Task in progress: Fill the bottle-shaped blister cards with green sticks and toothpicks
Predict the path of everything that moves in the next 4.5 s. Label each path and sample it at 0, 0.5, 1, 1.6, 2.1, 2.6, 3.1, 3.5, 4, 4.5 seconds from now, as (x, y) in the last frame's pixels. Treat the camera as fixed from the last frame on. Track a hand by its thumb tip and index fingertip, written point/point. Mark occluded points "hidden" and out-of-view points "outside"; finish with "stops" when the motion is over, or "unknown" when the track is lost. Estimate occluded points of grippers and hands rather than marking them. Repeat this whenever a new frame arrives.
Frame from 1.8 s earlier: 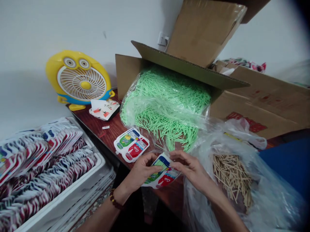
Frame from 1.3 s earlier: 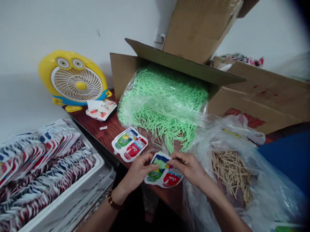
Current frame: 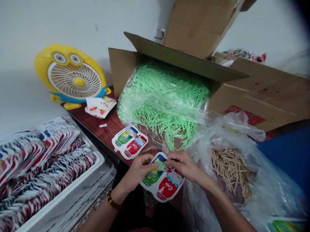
bottle-shaped cola and lemon-print pouch: (163, 178) (163, 178) (162, 177) (159, 174) (163, 177) (188, 183) (198, 195) (193, 194) (184, 190) (180, 186)
left hand: (161, 166)/(161, 163) (162, 172)/(164, 169) (160, 172)/(162, 169) (164, 171)/(163, 163) (167, 172)/(165, 171) (188, 180)/(185, 179) (202, 192)/(195, 195) (198, 192)/(191, 193) (189, 186)/(183, 189) (186, 181)/(179, 183)
right hand: (165, 162)/(168, 169) (163, 159)/(161, 164) (164, 160)/(163, 165) (166, 165)/(166, 166) (171, 166)/(173, 171) (198, 174)/(197, 178) (226, 176)/(220, 179) (253, 187)/(252, 192) (241, 183)/(243, 182) (242, 181)/(241, 182)

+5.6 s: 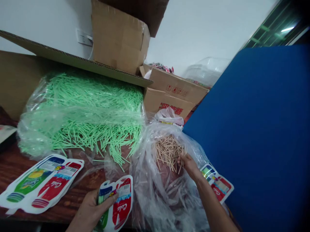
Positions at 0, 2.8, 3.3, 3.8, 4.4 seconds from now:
bottle-shaped cola and lemon-print pouch: (115, 203) hidden hidden (121, 208) (118, 216)
bunch of tan sticks: (183, 157) (163, 186) (155, 182) (155, 170) (137, 173)
right hand: (179, 153)/(178, 157) (162, 186)/(154, 186) (154, 183)/(146, 183) (151, 172)/(147, 171) (136, 169)/(134, 170)

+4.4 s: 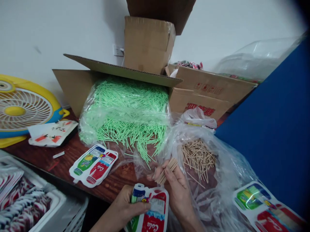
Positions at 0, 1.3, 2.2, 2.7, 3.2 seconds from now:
bottle-shaped cola and lemon-print pouch: (149, 209) (143, 192) (138, 184) (139, 191) (140, 198)
bunch of tan sticks: (167, 171) (151, 182) (146, 175) (148, 180) (153, 187)
left hand: (151, 205)/(150, 207) (148, 184)/(150, 184) (140, 176)/(139, 174) (141, 180)/(140, 176) (142, 183)/(141, 179)
right hand: (166, 168)/(163, 168) (158, 180)/(151, 168) (146, 184)/(146, 178) (149, 188)/(149, 183) (147, 192)/(145, 182)

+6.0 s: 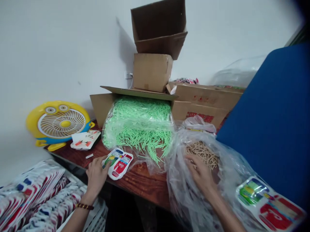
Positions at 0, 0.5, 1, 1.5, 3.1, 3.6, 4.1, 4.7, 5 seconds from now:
bottle-shaped cola and lemon-print pouch: (118, 163) (118, 163) (118, 163) (118, 163) (113, 160) (128, 176) (129, 186) (138, 194) (147, 201)
bunch of green sticks: hidden hidden hidden hidden hidden (155, 153) (158, 153) (162, 152) (160, 155)
left hand: (109, 161)/(108, 157) (111, 156)/(108, 152) (111, 155)/(110, 154) (113, 154)/(111, 154) (111, 150)/(110, 155) (125, 163)/(125, 167) (126, 171)/(124, 177) (134, 176)/(130, 186) (140, 178)/(138, 189)
right hand: (187, 162)/(183, 158) (150, 153)/(152, 151) (153, 149)/(154, 149) unknown

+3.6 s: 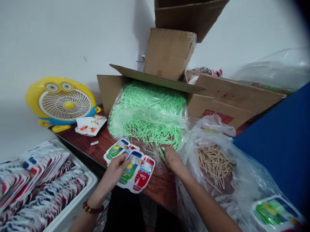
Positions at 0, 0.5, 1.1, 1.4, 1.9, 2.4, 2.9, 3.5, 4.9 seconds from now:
bottle-shaped cola and lemon-print pouch: (135, 171) (135, 182) (146, 194) (156, 205) (159, 209) (158, 207) (160, 199) (155, 183) (153, 190)
bunch of green sticks: (163, 149) (168, 150) (174, 151) (176, 157) (168, 169) (157, 178) (152, 183) (151, 174) (146, 180)
left hand: (133, 158)/(132, 162) (133, 166)/(131, 172) (142, 175)/(137, 184) (150, 180)/(148, 191) (152, 180)/(149, 192) (153, 178)/(153, 185) (153, 174)/(154, 181) (154, 182)/(156, 174) (160, 186)/(157, 179)

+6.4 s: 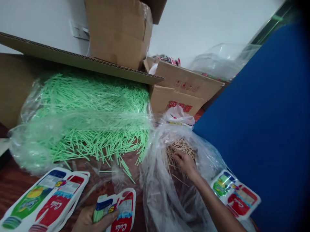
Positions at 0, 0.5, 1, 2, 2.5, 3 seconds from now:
bunch of tan sticks: hidden hidden hidden (184, 175) (184, 177) (188, 181)
right hand: (173, 154)/(172, 159) (168, 158)/(170, 156) (174, 159)/(173, 159) (182, 178)/(179, 176) (183, 180)/(179, 184) (187, 184)/(180, 184)

